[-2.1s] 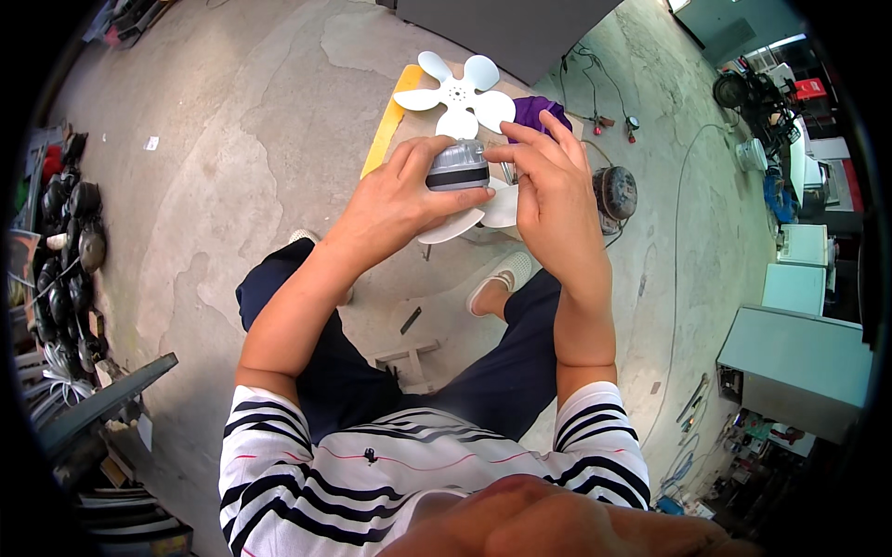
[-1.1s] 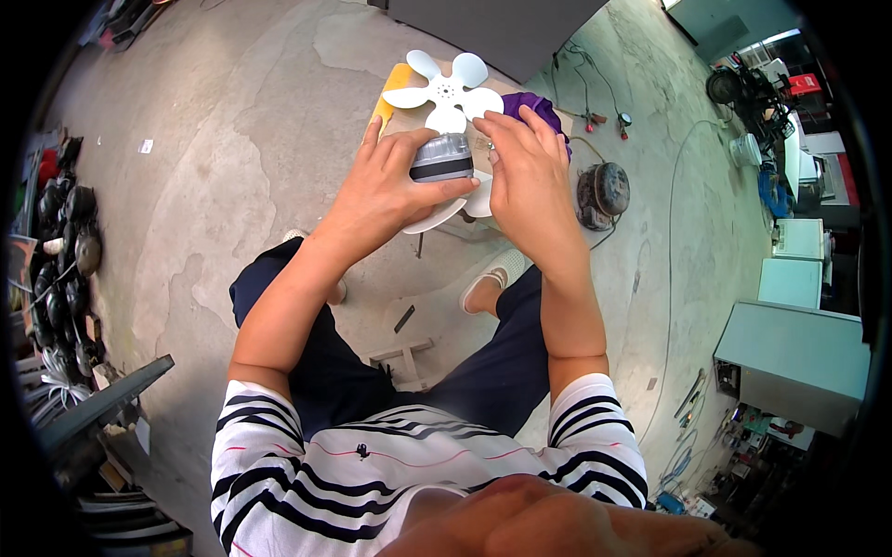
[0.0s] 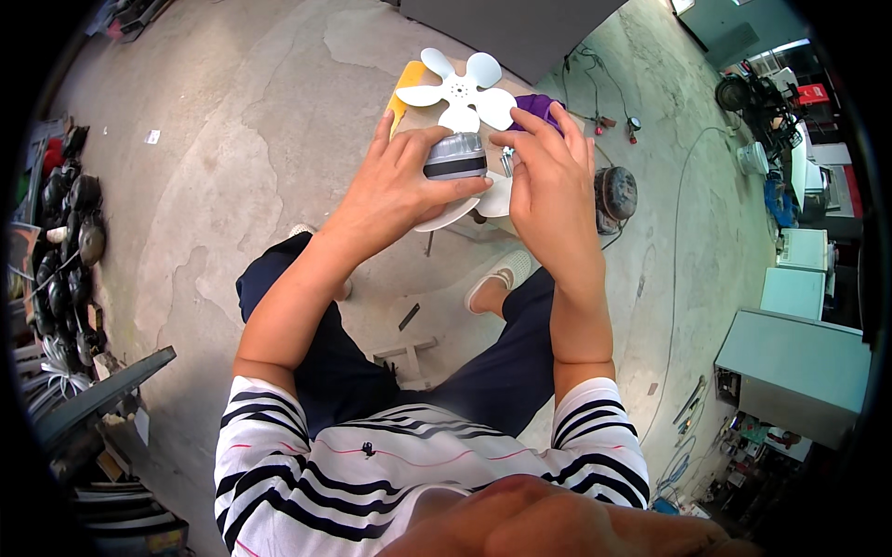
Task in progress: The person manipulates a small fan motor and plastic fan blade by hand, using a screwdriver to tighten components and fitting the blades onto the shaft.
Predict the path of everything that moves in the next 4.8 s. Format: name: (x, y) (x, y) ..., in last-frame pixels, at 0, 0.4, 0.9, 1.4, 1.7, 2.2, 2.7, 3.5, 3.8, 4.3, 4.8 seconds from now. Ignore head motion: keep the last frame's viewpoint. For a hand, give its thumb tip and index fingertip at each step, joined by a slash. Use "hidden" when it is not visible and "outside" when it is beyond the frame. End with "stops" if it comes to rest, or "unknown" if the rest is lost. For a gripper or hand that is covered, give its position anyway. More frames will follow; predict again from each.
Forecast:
metal fan motor with translucent blades and black cord: (454, 160) (453, 162) (430, 142) (390, 132) (382, 120) (395, 132) (394, 142) (405, 152) (425, 168) stops
long thin metal bolt: hidden hidden hidden hidden hidden (492, 165) (487, 162) (483, 113) hidden hidden hidden
left hand: (441, 195)/(486, 182) (440, 196)/(483, 183) (422, 187)/(460, 155) (359, 143)/(344, 88) (350, 136)/(340, 101) (327, 127)/(371, 112) (316, 128)/(364, 116) (333, 129)/(383, 122) (356, 136)/(413, 139) (361, 139)/(411, 143) (360, 141)/(405, 141)
right hand: (519, 166)/(498, 144) (513, 170)/(489, 152) (559, 124)/(549, 110) (520, 152)/(517, 148) (498, 162)/(502, 156) (501, 155)/(501, 149) (497, 148)/(496, 145) (493, 118)/(488, 109) (495, 115)/(491, 97) (487, 125)/(490, 95) (472, 133)/(469, 100)

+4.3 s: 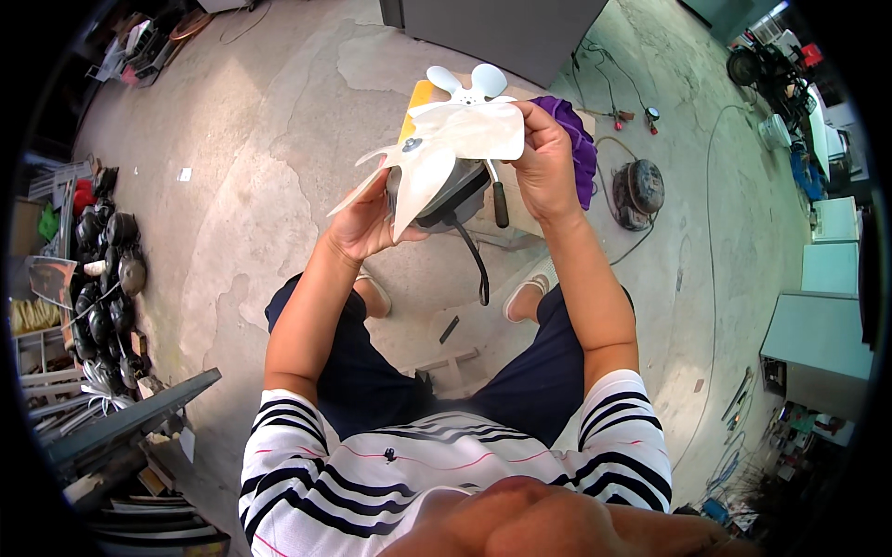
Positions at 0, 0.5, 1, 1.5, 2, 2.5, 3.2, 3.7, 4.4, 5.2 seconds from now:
metal fan motor with translucent blades and black cord: (440, 185) (440, 185) (444, 185) (444, 183) (446, 183) (443, 186) (435, 187) (437, 168) (442, 152) (412, 138)
left hand: (377, 162)/(425, 160) (377, 163)/(420, 158) (380, 164)/(422, 157) (383, 159)/(429, 161) (384, 161)/(428, 161) (382, 164)/(428, 160) (379, 160)/(430, 165) (380, 162)/(435, 166) (383, 148)/(457, 142) (350, 138)/(449, 128)
right hand: (488, 134)/(488, 105) (476, 144)/(471, 113) (473, 147)/(465, 119) (480, 143)/(470, 121) (484, 152)/(470, 124) (481, 154)/(468, 128) (462, 147)/(456, 127) (471, 129)/(465, 117) (469, 106)/(462, 101) (432, 190)/(441, 100)

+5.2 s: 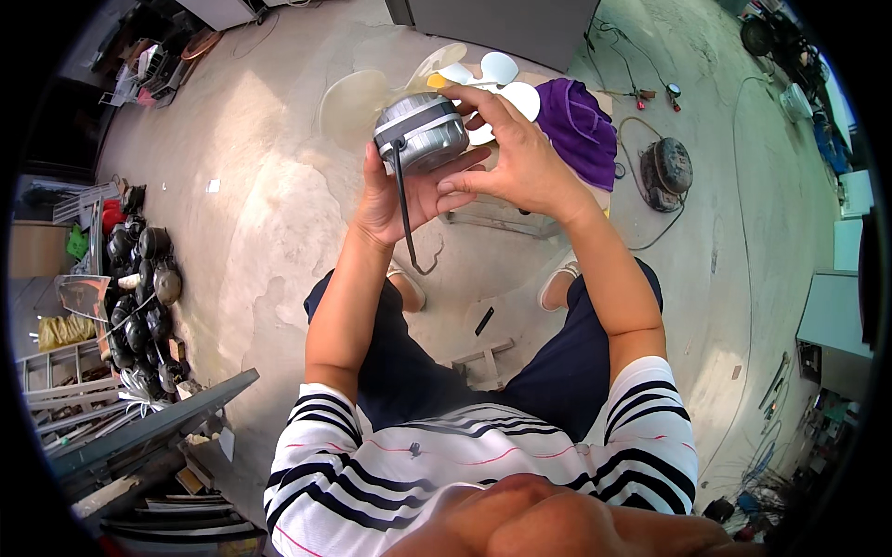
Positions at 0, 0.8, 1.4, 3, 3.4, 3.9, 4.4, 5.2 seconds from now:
metal fan motor with translucent blades and black cord: (421, 132) (457, 91) (433, 129) (399, 170) (400, 175) stops
left hand: (358, 138)/(460, 119) (350, 131)/(368, 124) (427, 169)/(413, 103) (415, 191)/(371, 140) (418, 190)/(373, 145) (417, 190)/(375, 147) (423, 193)/(384, 150) (420, 194)/(385, 153)
right hand: (447, 181)/(445, 92) (464, 130)/(495, 73) (448, 155)/(460, 105) (548, 138)/(548, 130) (428, 177)/(433, 164) (422, 180)/(429, 169) (425, 185)/(430, 173) (429, 185)/(432, 174)

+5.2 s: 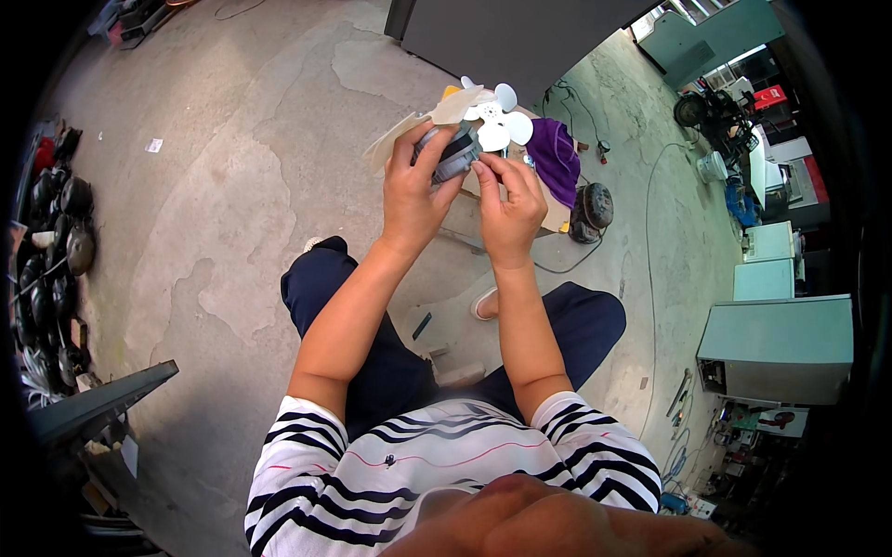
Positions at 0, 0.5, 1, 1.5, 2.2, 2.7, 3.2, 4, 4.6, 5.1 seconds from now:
right hand: (478, 166)/(483, 157) (465, 175)/(480, 148) (445, 192)/(471, 151) (451, 190)/(475, 145) (465, 186)/(486, 145) (466, 190)/(483, 150) (466, 191)/(487, 150) (467, 192)/(479, 159) (475, 183)/(490, 155) (476, 185)/(489, 160)

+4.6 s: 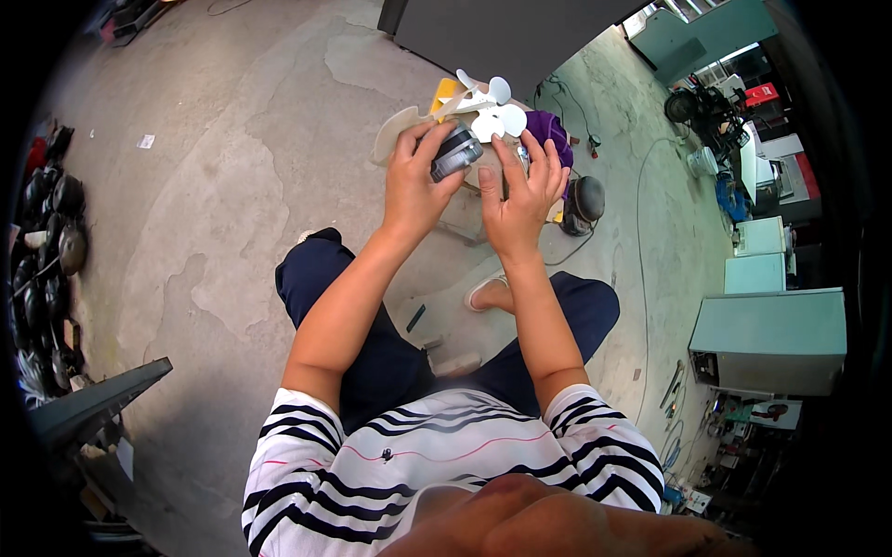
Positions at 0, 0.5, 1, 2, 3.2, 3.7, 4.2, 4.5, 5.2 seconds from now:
metal fan motor with translucent blades and black cord: (453, 150) (455, 154) (454, 157) (456, 157) (475, 187) (503, 190) (471, 207) (435, 190) (436, 178)
left hand: (459, 171)/(451, 124) (457, 173)/(452, 127) (462, 176)/(458, 132) (462, 177)/(463, 135) (467, 211)/(499, 183) (462, 212)/(454, 160) (468, 243)/(471, 168) (437, 224)/(424, 154) (448, 200)/(429, 147)
right hand: (471, 171)/(486, 144) (472, 172)/(485, 149) (472, 166)/(483, 161) (476, 163)/(484, 166) (477, 201)/(494, 156) (479, 212)/(535, 174) (457, 227)/(497, 180) (432, 220)/(461, 159) (513, 153)/(517, 149)

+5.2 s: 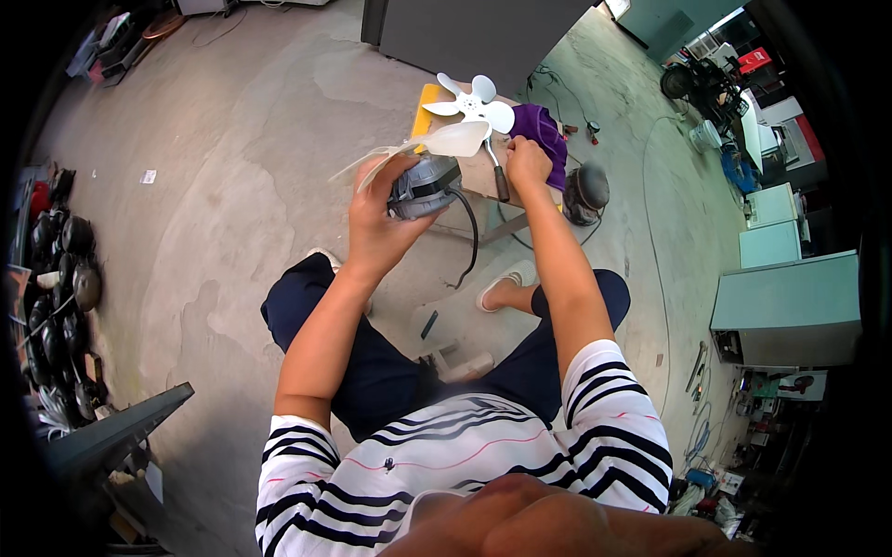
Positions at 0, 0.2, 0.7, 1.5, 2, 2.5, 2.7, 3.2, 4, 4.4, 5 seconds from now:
long thin metal bolt: hidden hidden (476, 156) (459, 164) (453, 162) hidden hidden hidden hidden hidden hidden
left hand: (439, 207)/(412, 157) (436, 201)/(420, 159) (437, 198)/(430, 160) (437, 203)/(433, 164) (443, 211)/(433, 164) (449, 213)/(436, 161) (447, 211)/(434, 159) (444, 209)/(430, 160) (439, 194)/(409, 148) (442, 193)/(414, 149) (436, 191)/(419, 154)
right hand: (508, 151)/(511, 147) (523, 143)/(524, 140) (494, 157)/(499, 140) (470, 168)/(470, 158) (464, 166)/(464, 156) (458, 165)/(451, 149) (457, 169)/(449, 150) (463, 173)/(448, 166) (526, 152)/(525, 146) (517, 151)/(524, 147) (453, 199)/(453, 191)

